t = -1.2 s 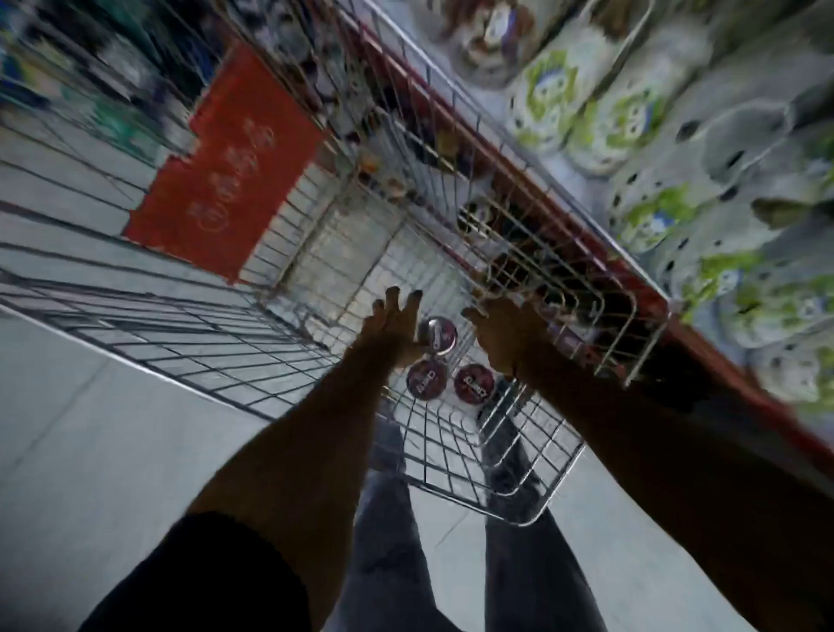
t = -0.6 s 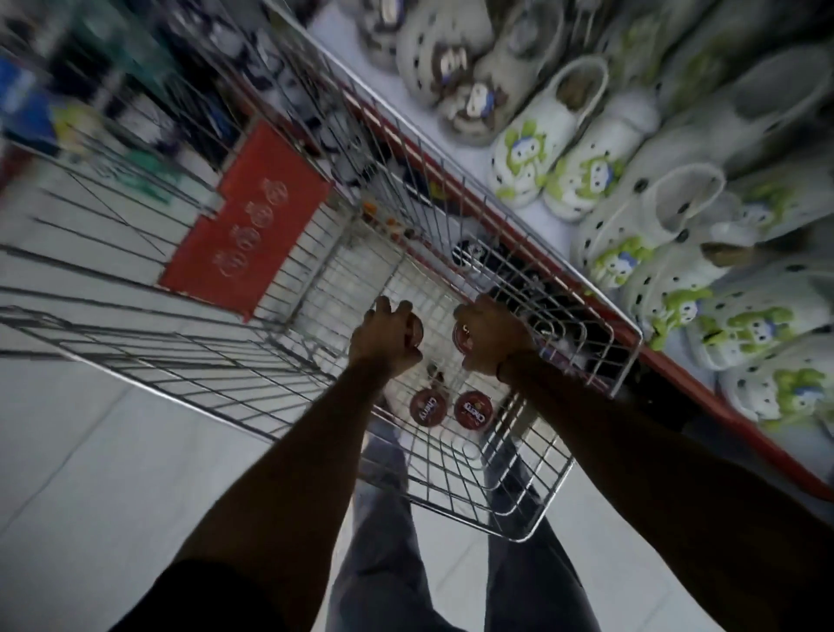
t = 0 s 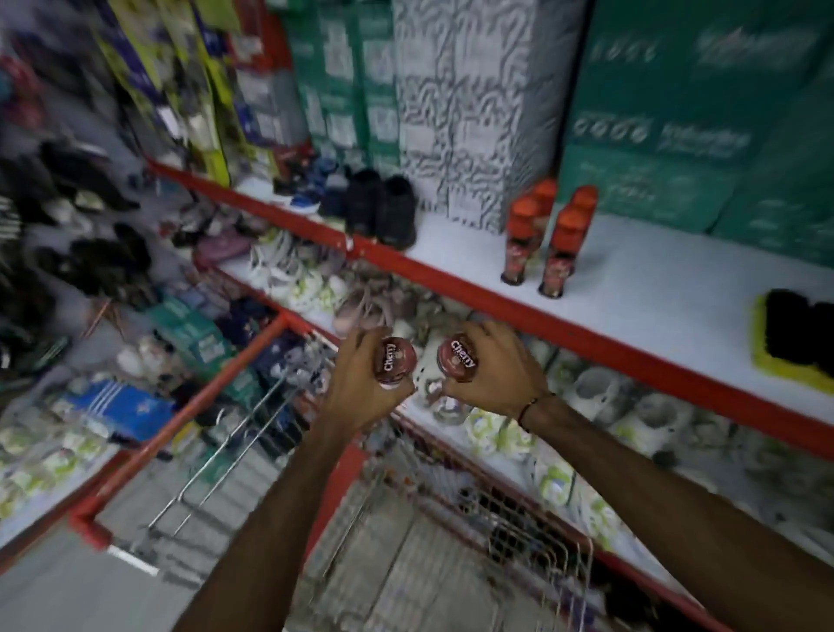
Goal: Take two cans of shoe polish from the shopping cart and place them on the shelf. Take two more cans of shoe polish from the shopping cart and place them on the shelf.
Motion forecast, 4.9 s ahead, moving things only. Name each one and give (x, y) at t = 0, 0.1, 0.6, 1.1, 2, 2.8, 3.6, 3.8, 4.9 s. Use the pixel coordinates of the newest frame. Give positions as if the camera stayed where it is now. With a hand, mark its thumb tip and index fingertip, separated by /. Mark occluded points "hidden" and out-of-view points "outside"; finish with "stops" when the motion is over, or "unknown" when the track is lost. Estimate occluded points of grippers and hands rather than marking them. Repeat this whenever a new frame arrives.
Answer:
round dark red Cherry polish tin: (394, 358) (423, 339) (637, 303) (647, 283) (642, 276) stops
round dark red Cherry polish tin: (459, 356) (485, 336) (695, 319) (687, 292) stops
round dark red Cherry polish tin: outside outside outside outside outside (443, 617) (492, 299) (613, 288) (637, 304)
round dark red Cherry polish tin: outside outside outside outside outside (481, 614) (579, 279) (668, 299) (689, 317)
left hand: (411, 384)/(391, 341) (447, 363)/(425, 321) (638, 331)/(627, 300) (652, 296)/(640, 271) (455, 469)/(453, 452) outside/(437, 602) (506, 326)/(482, 276) (621, 317)/(600, 268) (635, 292)/(651, 282)
right hand: (445, 388)/(456, 334) (476, 365)/(494, 312) (678, 336)/(706, 319) (681, 294)/(704, 295) (493, 482)/(490, 457) outside/(479, 580) (547, 304)/(590, 256) (634, 316)/(682, 289) (700, 314)/(689, 288)

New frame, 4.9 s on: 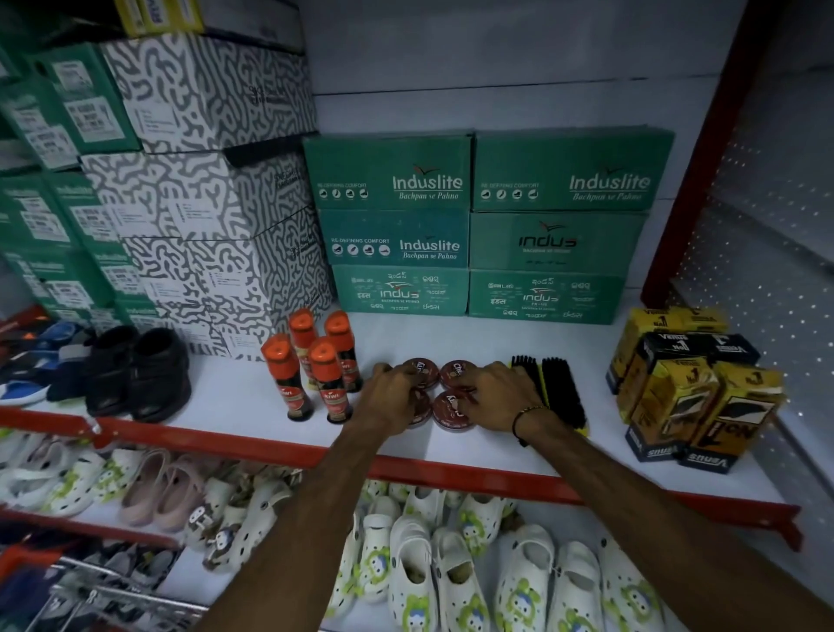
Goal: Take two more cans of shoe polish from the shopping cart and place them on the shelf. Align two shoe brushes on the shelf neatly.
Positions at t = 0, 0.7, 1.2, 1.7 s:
left hand: (411, 395)/(425, 377) (414, 396)/(423, 372) (418, 383)/(431, 375) (534, 433)/(529, 387)
right hand: (460, 403)/(450, 379) (460, 400)/(449, 379) (472, 388)/(458, 367) (565, 437)/(541, 397)

